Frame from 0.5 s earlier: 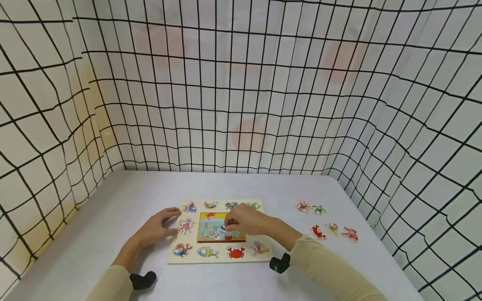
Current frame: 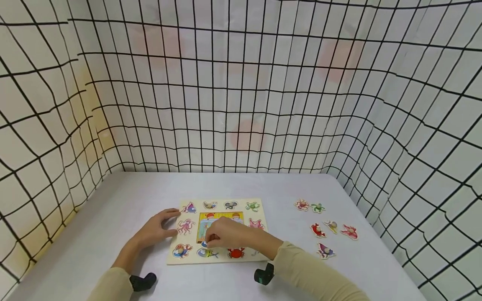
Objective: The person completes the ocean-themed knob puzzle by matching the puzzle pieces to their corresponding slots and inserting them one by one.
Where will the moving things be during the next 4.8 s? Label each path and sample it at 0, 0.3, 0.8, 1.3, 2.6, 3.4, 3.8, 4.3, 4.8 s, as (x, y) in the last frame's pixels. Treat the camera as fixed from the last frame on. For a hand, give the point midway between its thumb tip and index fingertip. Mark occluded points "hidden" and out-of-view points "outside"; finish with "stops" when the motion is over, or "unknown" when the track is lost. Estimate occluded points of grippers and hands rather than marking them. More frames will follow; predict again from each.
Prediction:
right hand: (211, 246) (207, 252) (206, 254) (205, 255) (214, 242) (229, 233) (244, 229) (265, 224) (287, 218)

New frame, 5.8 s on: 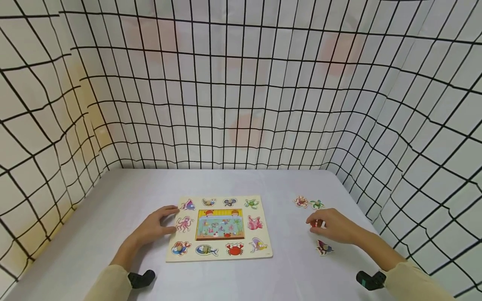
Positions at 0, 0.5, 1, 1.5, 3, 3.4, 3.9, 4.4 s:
purple angelfish puzzle piece: (324, 247) (323, 248) (323, 247) (320, 243) (296, 218) (289, 216) (281, 212) (272, 208)
right hand: (311, 226) (322, 245) (325, 248) (321, 242) (298, 219) (292, 218) (283, 214) (273, 211)

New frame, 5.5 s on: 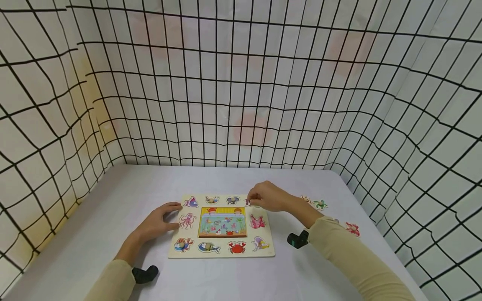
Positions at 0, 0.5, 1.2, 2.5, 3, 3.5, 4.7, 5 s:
purple angelfish puzzle piece: (250, 201) (244, 200) (230, 197) (205, 196) (195, 198) (191, 201) stops
right hand: (252, 203) (246, 201) (233, 197) (208, 195) (198, 197) (194, 201) (195, 199) (197, 198)

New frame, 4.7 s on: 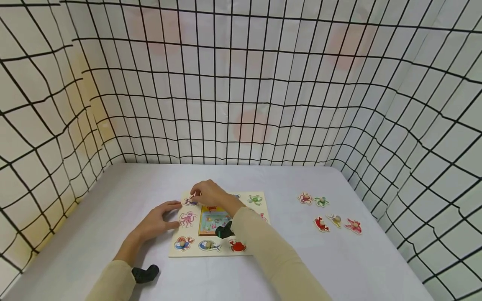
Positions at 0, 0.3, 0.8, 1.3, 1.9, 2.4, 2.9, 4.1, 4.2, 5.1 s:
right hand: (195, 197) (197, 196) (202, 194) (211, 194) (226, 195) (235, 196) (246, 198) (279, 203) (283, 204) (317, 215)

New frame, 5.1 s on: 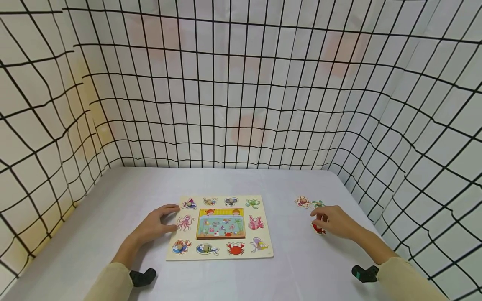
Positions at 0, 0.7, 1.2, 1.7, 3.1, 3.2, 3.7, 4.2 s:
red crab puzzle piece: (318, 227) (318, 227) (313, 219) (298, 219) (256, 224) (254, 225) (236, 241) (235, 247)
right hand: (314, 219) (319, 227) (316, 220) (300, 219) (260, 225) (257, 227) (241, 241) (239, 247)

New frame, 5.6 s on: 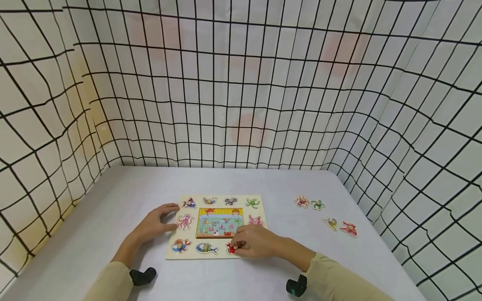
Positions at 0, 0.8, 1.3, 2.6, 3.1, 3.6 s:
right hand: (237, 250) (244, 241) (253, 232) (296, 196) (302, 196) (303, 199)

